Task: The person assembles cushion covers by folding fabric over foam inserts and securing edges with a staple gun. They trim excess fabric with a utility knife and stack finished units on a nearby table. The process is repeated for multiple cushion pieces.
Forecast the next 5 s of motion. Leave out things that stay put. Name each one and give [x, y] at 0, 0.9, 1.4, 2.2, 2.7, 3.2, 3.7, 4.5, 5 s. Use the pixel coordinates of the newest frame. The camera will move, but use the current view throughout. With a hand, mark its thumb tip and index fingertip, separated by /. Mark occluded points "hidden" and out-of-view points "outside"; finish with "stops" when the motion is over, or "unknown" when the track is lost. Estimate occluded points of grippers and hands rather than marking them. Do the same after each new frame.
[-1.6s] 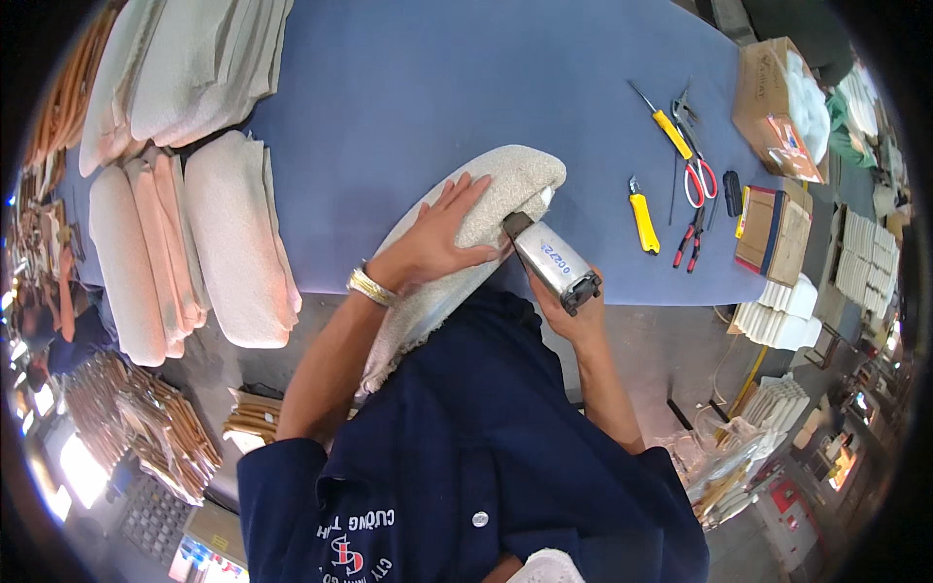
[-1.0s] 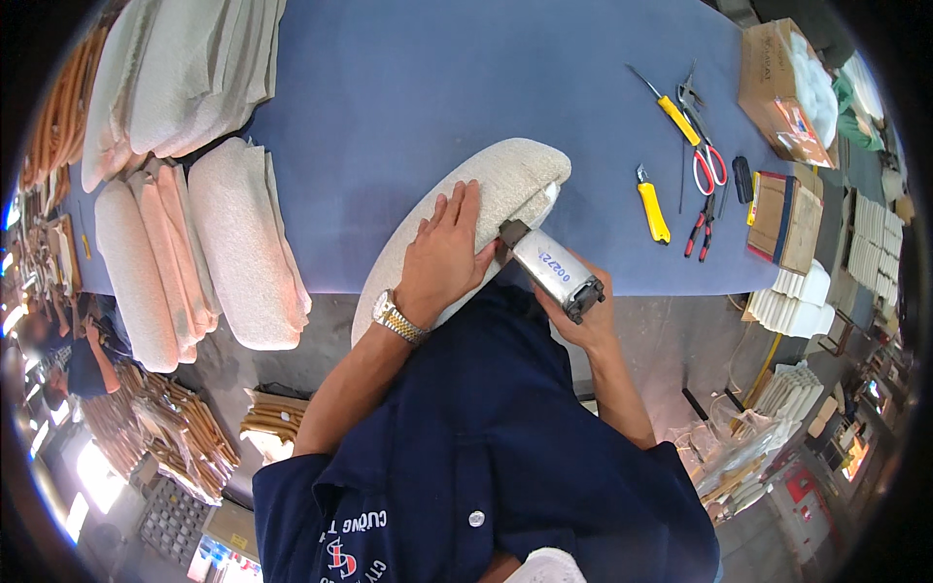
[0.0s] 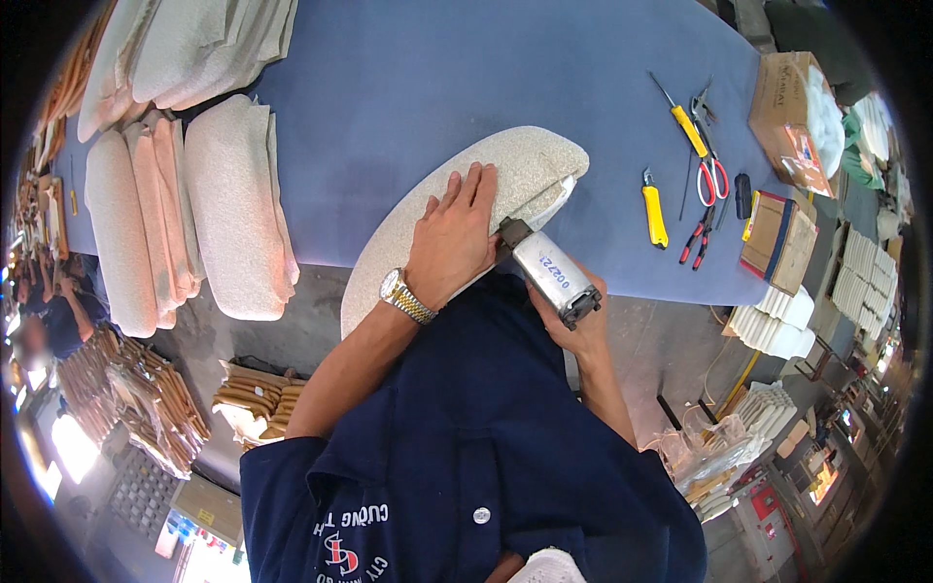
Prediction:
beige upholstered cushion: [455, 219] [452, 218] [453, 222] [451, 219] [454, 208] [486, 216] [506, 209] [498, 210] [498, 210]
silver pneumatic staple gun: [551, 271] [531, 263] [535, 275] [520, 286] [491, 266] [580, 230] [576, 244] [571, 266] [565, 274]
left hand: [489, 235]/[487, 169] [470, 245]/[457, 178] [468, 251]/[458, 184] [455, 249]/[453, 181] [454, 230]/[442, 165] [508, 203]/[504, 135] [511, 233]/[490, 162] [504, 236]/[490, 169] [498, 242]/[492, 168]
right hand: [529, 291]/[540, 264] [512, 281]/[526, 258] [512, 292]/[528, 264] [502, 301]/[511, 279] [481, 285]/[491, 249] [558, 248]/[566, 213] [552, 257]/[564, 216] [549, 281]/[558, 234] [545, 292]/[550, 243]

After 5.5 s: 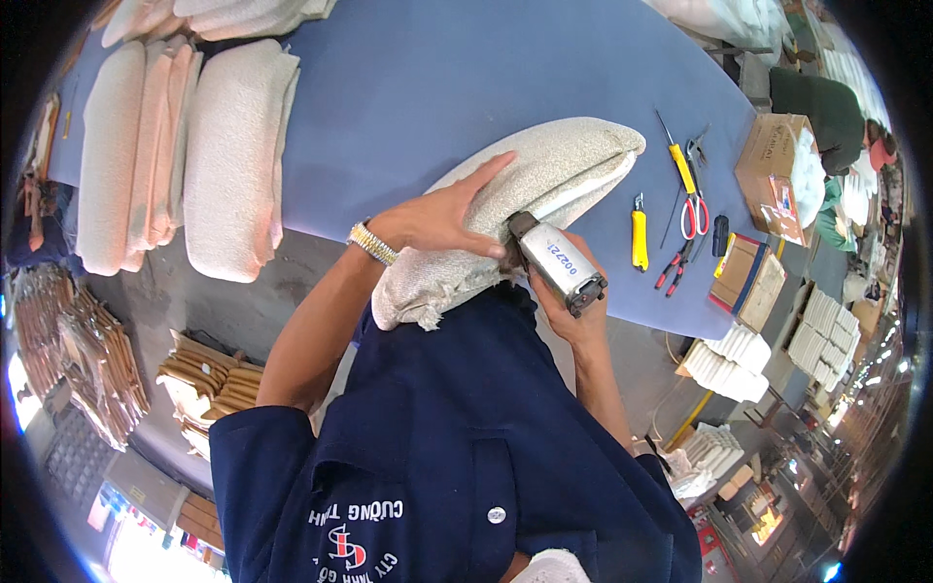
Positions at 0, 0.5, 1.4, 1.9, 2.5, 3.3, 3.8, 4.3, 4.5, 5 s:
beige upholstered cushion: [496, 207] [500, 201] [499, 204] [494, 204] [493, 206] [498, 206] [495, 207] [471, 193] [468, 194] [485, 188]
silver pneumatic staple gun: [557, 262] [544, 273] [540, 275] [535, 280] [533, 282] [516, 297] [516, 299] [501, 267] [512, 250] [517, 278]
left hand: [503, 260]/[513, 163] [484, 248]/[480, 178] [483, 252]/[486, 178] [484, 264]/[502, 177] [469, 268]/[467, 192] [467, 268]/[466, 194] [464, 270]/[467, 194] [453, 267]/[441, 186] [446, 259]/[435, 185] [459, 263]/[438, 192]
right hand: [535, 273]/[546, 233] [525, 288]/[541, 242] [518, 289]/[530, 246] [513, 294]/[524, 252] [511, 293]/[526, 253] [500, 309]/[510, 263] [500, 314]/[507, 270] [487, 284]/[489, 238] [493, 270]/[496, 226] [498, 296]/[500, 251]

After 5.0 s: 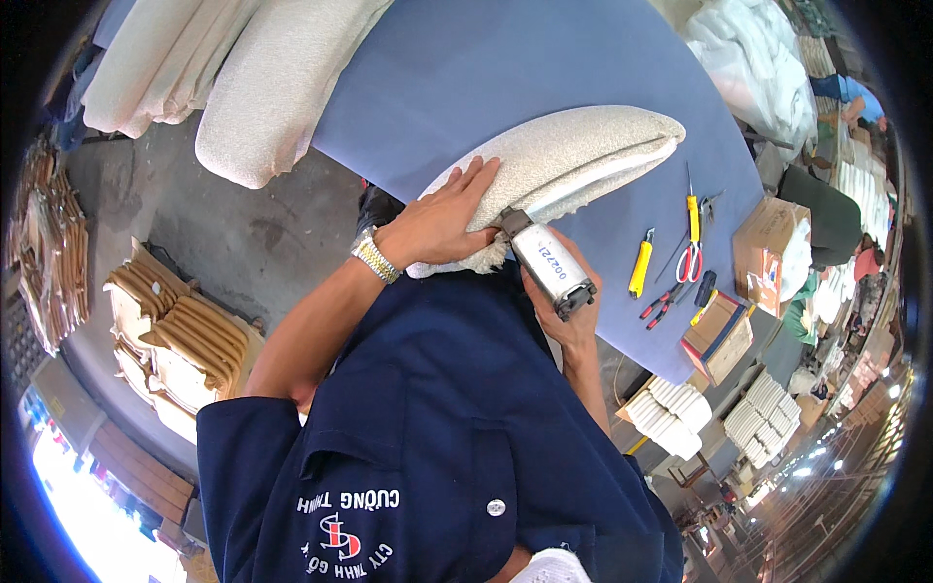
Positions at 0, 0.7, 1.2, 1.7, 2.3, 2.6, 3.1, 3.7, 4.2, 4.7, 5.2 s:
silver pneumatic staple gun: [548, 262] [530, 266] [519, 268] [503, 262] [505, 273] [499, 277] [490, 279] [491, 298] [489, 304] [474, 291] [618, 261]
left hand: [491, 234]/[492, 161] [490, 242]/[495, 165] [483, 239]/[498, 161] [477, 251]/[478, 162] [480, 255]/[476, 173] [470, 252]/[473, 170] [470, 260]/[476, 176] [461, 267]/[459, 188] [455, 268]/[458, 188] [446, 259]/[445, 183] [458, 256]/[450, 179]
right hand: [525, 275]/[540, 232] [522, 277]/[534, 234] [520, 281]/[530, 238] [515, 269]/[529, 226] [506, 286]/[519, 241] [501, 284]/[515, 240] [497, 293]/[507, 248] [490, 302]/[502, 260] [488, 304]/[498, 264] [470, 300]/[479, 255] [602, 244]/[628, 230]

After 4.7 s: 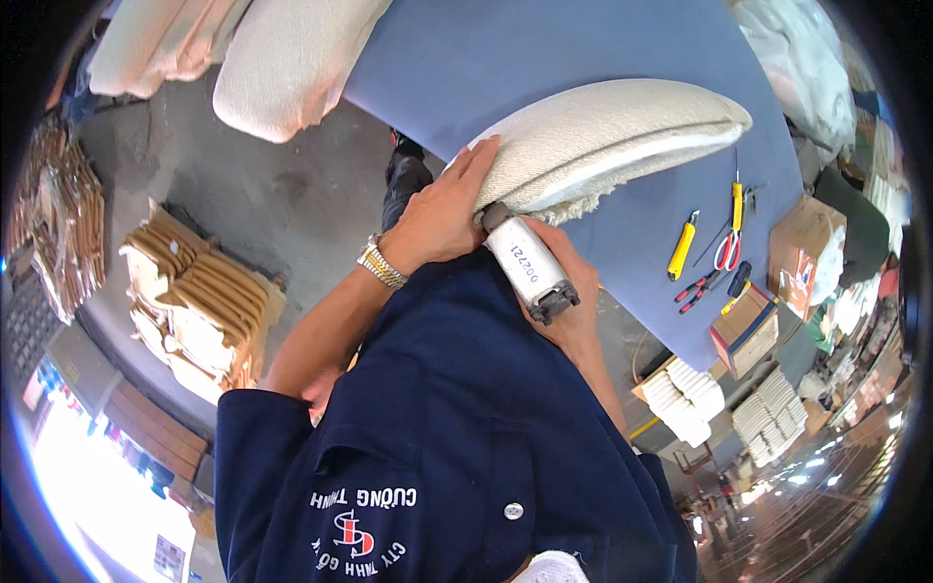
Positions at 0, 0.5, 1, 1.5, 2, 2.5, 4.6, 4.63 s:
beige upholstered cushion: [595, 146] [598, 150] [576, 155] [628, 85] [601, 68] [595, 45] [619, 55] [621, 56]
silver pneumatic staple gun: [526, 262] [647, 228] [653, 216] stops
yellow utility knife: [682, 248] [682, 248] [682, 248] [682, 248] [682, 248] [682, 248] [720, 210] [730, 207]
left hand: [486, 222]/[488, 140] [499, 220]/[493, 137] [458, 160]/[449, 154] outside outside [565, 11]/outside [702, 37]/[694, 4] [703, 33]/[691, 5]
right hand: [513, 269]/[525, 221] [645, 217]/[671, 206] [716, 123]/[704, 116] [725, 230]/[708, 199] [610, 194]/[653, 155] [579, 128]/[613, 71] [707, 210]/[714, 202] [716, 206]/[720, 195]

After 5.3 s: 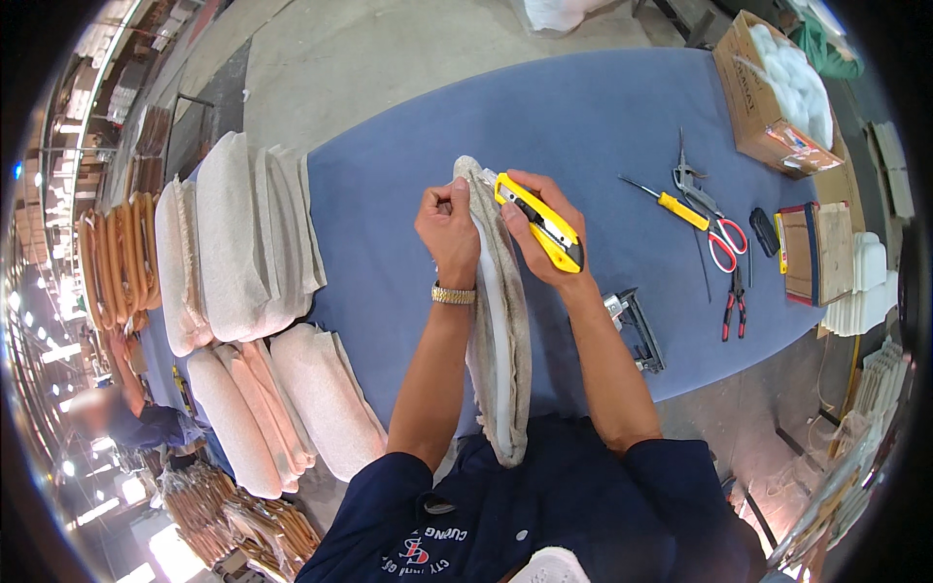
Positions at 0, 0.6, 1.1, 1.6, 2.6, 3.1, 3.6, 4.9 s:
beige upholstered cushion: [493, 313] [496, 310] [497, 312] [501, 313] [510, 336] [489, 326] [494, 324] [462, 340]
yellow utility knife: [538, 223] [525, 217] [529, 229] [535, 252] [567, 371] [566, 367] [567, 366] [501, 431]
beige fabric trim strip: hidden hidden hidden [462, 198] [512, 223] [517, 260] [521, 252] [485, 344]
left hand: [459, 178]/[462, 195] [461, 180]/[463, 195] [457, 185]/[461, 199] [455, 187]/[460, 203] [493, 154]/[490, 177] [526, 280]/[506, 269] [515, 255]/[513, 260] [494, 341]/[486, 336]
right hand: [509, 207]/[513, 176] [497, 207]/[499, 179] [504, 220]/[500, 192] [508, 246]/[511, 213] [541, 355]/[546, 324] [544, 355]/[551, 327] [546, 360]/[551, 333] [481, 428]/[492, 407]

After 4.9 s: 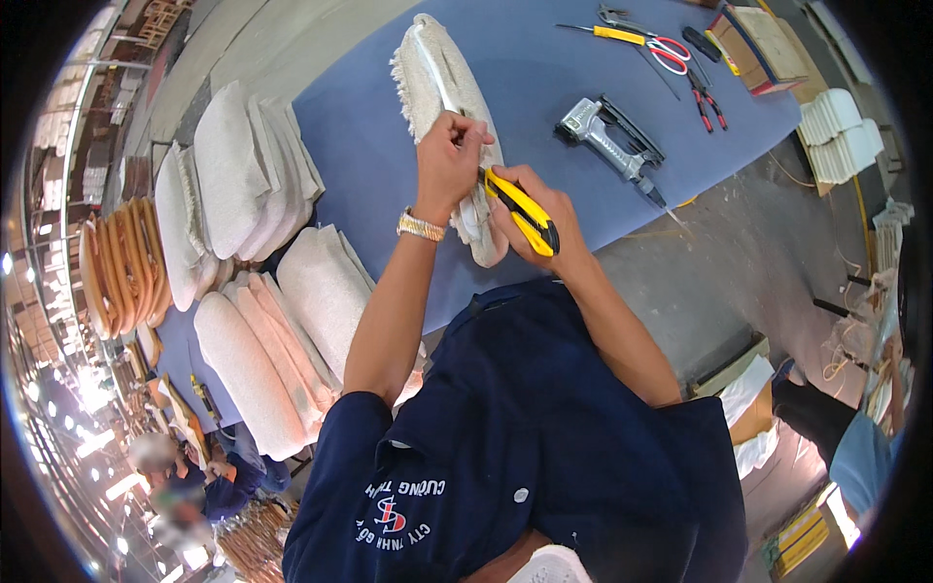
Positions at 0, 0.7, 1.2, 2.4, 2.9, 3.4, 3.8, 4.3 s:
beige upholstered cushion: [452, 134] [463, 131] [450, 132] [424, 168] [424, 168] [408, 162] [408, 194] [486, 229]
yellow utility knife: [519, 211] [539, 260] [537, 261] [631, 64] stops
beige fabric trim strip: [475, 134] [492, 149] [441, 146] [607, 276] [709, 430] hidden hidden hidden
left hand: [481, 124]/[474, 129] [485, 103]/[483, 111] [427, 121]/[429, 122] [611, 330]/[621, 312] [478, 273]/[489, 273] [388, 245]/[407, 229] [420, 233]/[411, 234] [517, 303]/[529, 295]
right hand: [495, 205]/[498, 176] [509, 250]/[519, 224] [513, 247]/[518, 213] [643, 314]/[629, 300] [710, 416]/[706, 415] [701, 194]/[702, 194] [662, 177]/[652, 176] [508, 183]/[499, 176]

